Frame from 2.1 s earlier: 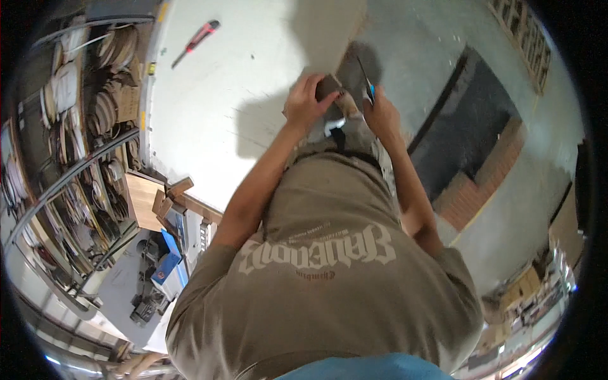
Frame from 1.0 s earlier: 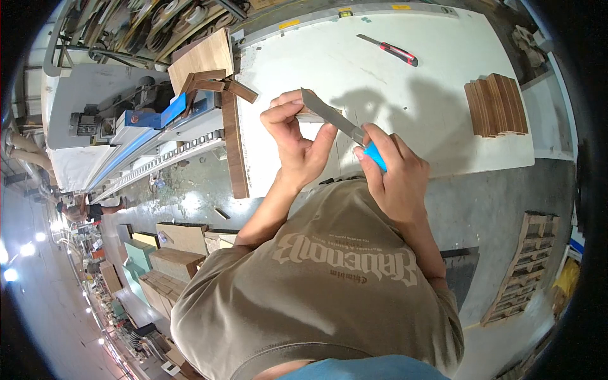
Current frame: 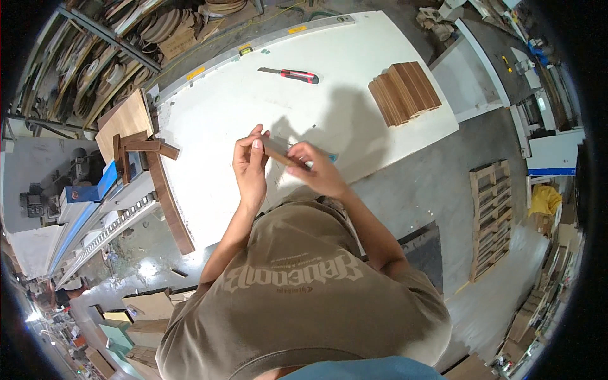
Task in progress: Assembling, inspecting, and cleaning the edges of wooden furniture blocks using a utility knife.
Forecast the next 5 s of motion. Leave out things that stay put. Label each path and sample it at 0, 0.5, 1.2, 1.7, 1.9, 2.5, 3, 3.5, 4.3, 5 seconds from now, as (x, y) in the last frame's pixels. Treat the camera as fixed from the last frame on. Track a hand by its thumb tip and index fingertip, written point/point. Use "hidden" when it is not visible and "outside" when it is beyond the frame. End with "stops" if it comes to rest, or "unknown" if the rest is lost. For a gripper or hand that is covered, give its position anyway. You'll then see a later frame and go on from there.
brown wooden block: (283, 156) (387, 95) hidden hidden hidden hidden hidden hidden hidden hidden
pair of brown wooden blocks: (165, 149) (165, 149) (169, 146) (181, 147) (196, 160) (152, 219) (154, 225) (150, 225) (195, 184) (389, 84)
left hand: (257, 143)/(256, 132) (241, 145)/(224, 142) (162, 138)/(156, 150) (198, 147)/(188, 152) (217, 153)/(218, 150) (183, 197)/(167, 170) (183, 190)/(171, 179) (169, 192)/(163, 183) (195, 175)/(207, 153) (267, 175)/(257, 154)
right hand: (290, 168)/(292, 156) (392, 97)/(397, 91) (275, 178)/(274, 173) (268, 175)/(267, 172) (256, 164)/(256, 161) (215, 186)/(213, 156) (224, 188)/(223, 158) (225, 188)/(221, 158) (233, 181)/(223, 165) (390, 97)/(394, 90)

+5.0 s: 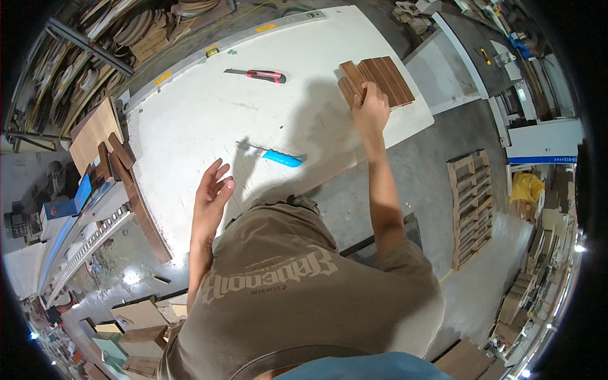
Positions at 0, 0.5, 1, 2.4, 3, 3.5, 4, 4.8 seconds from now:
bundle of brown wooden blocks: hidden hidden hidden (180, 113) (154, 145) (153, 189) (159, 204) (133, 234)
brown wooden block: hidden hidden hidden (127, 169) (136, 183) (156, 215) hidden hidden
left hand: (232, 183)/(221, 161) (233, 189)/(223, 172) (169, 194)/(155, 195) (172, 195)/(162, 192) (139, 191)/(133, 192) (145, 211)/(138, 206) (167, 213)/(141, 204) (130, 237)/(104, 230)
right hand: (358, 94)/(363, 86) (341, 99)/(341, 97) (241, 129)/(241, 121) (191, 127)/(198, 115) (168, 139)/(159, 137) (163, 199)/(160, 183) (169, 215)/(163, 195) (160, 249)/(147, 217)

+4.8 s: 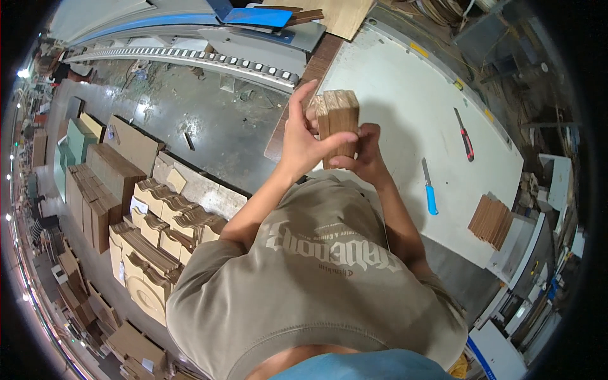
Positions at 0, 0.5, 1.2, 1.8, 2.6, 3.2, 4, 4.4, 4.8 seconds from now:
bundle of brown wooden blocks: (337, 126) (323, 129) (315, 137) (305, 130) (298, 151) (294, 150) (384, 152) (467, 197) (472, 204)
left hand: (353, 133)/(318, 85) (343, 154)/(283, 80) (323, 115)/(318, 102) (284, 106)/(308, 106) (282, 109)/(306, 116) (279, 112)/(298, 118) (393, 159)/(388, 122) (419, 192)/(426, 157) (365, 173)/(360, 142)
right hand: (332, 161)/(358, 130) (323, 180)/(345, 142) (314, 160)/(331, 116) (331, 111)/(309, 112) (322, 120)/(310, 130) (316, 123)/(309, 131) (370, 184)/(398, 164) (461, 209)/(468, 205) (461, 202)/(468, 197)

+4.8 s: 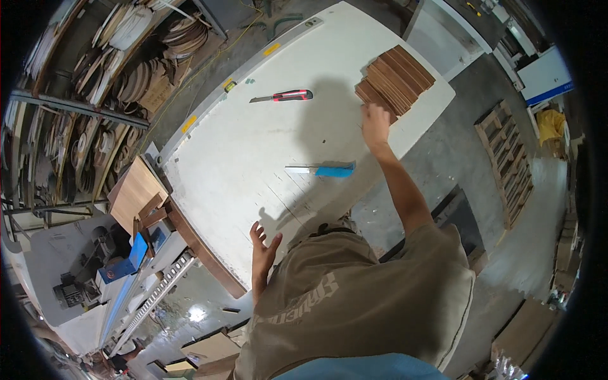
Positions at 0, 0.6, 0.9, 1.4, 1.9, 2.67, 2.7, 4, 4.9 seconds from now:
stack of brown wooden blocks: hidden hidden hidden (143, 218) (200, 210) (232, 207) (235, 205) (251, 239) (247, 239)
brown wooden block: hidden hidden hidden (238, 150) (238, 150) (238, 150) (238, 150) (238, 150) (241, 217)
left hand: (280, 236)/(256, 223) (243, 208)/(229, 206) (237, 211)/(226, 210) (241, 209)/(228, 209) (245, 208)/(234, 208) (232, 227)/(225, 222) (236, 229)/(227, 223) (234, 238)/(226, 231) (230, 238)/(224, 237)
right hand: (368, 114)/(365, 104) (370, 104)/(368, 100) (242, 162)/(234, 149) (162, 213)/(144, 226) (206, 197)/(189, 203) (246, 211)/(240, 198) (247, 213)/(242, 200) (257, 241)/(250, 230) (248, 214)/(247, 212)

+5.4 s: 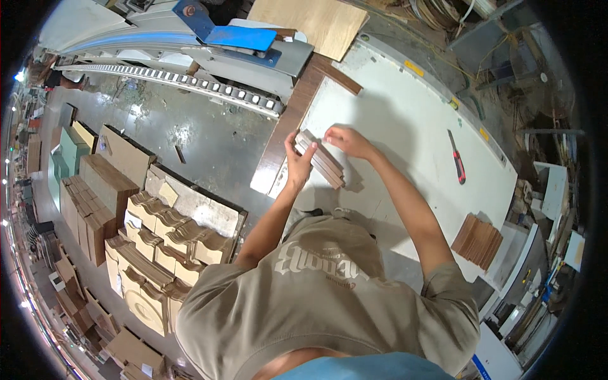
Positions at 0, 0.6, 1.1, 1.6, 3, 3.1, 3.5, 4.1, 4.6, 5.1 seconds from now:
stack of brown wooden blocks: (320, 160) (322, 158) (328, 153) (342, 161) (334, 156) (333, 156) (335, 159) (346, 163) stops
brown wooden block: (338, 77) (327, 131) hidden hidden hidden hidden hidden hidden hidden hidden
brown wooden block: hidden hidden hidden hidden (290, 36) (290, 36) (290, 36) (302, 40) (311, 43) (349, 123)
left hand: (312, 143)/(296, 131) (312, 143)/(299, 134) (320, 146)/(304, 136) (333, 159)/(326, 141) unknown
right hand: (331, 140)/(327, 133) (346, 144)/(339, 137) (343, 172)/(345, 150) (328, 94)/(331, 77) (326, 171)/(346, 148) (327, 171)/(346, 147) (334, 174)/(360, 149) (364, 182)/(382, 162) (331, 66)/(333, 48) (367, 131)/(359, 121)

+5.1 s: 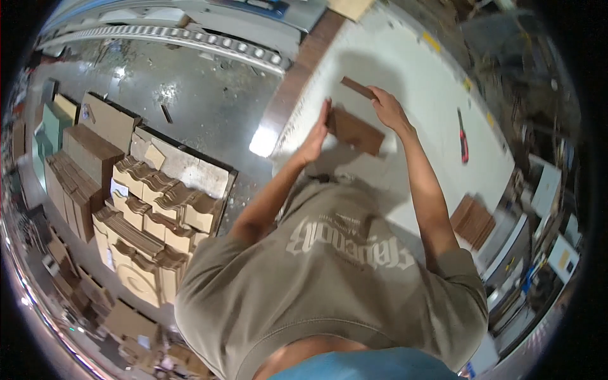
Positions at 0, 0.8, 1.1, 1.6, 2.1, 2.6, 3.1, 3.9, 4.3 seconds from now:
brown wooden block: hidden (326, 3) (326, 3) (339, 8) (435, 44) (436, 107) (442, 124) (355, 78) (350, 92)
left hand: (326, 129)/(326, 101) (332, 128)/(332, 103) (337, 125)/(334, 103) (332, 22)/(340, 1) (405, 34)/(424, 31) (399, 63)/(424, 60) (405, 77)/(439, 76) (345, 77)/(362, 65) (320, 116)/(332, 100)
right hand: (377, 99)/(368, 88) (332, 142)/(361, 119) (332, 141)/(362, 120) (335, 143)/(362, 123) (333, 144)/(360, 123) (333, 140)/(363, 121) (332, 139)/(363, 119) (329, 143)/(356, 118) (326, 142)/(358, 116)

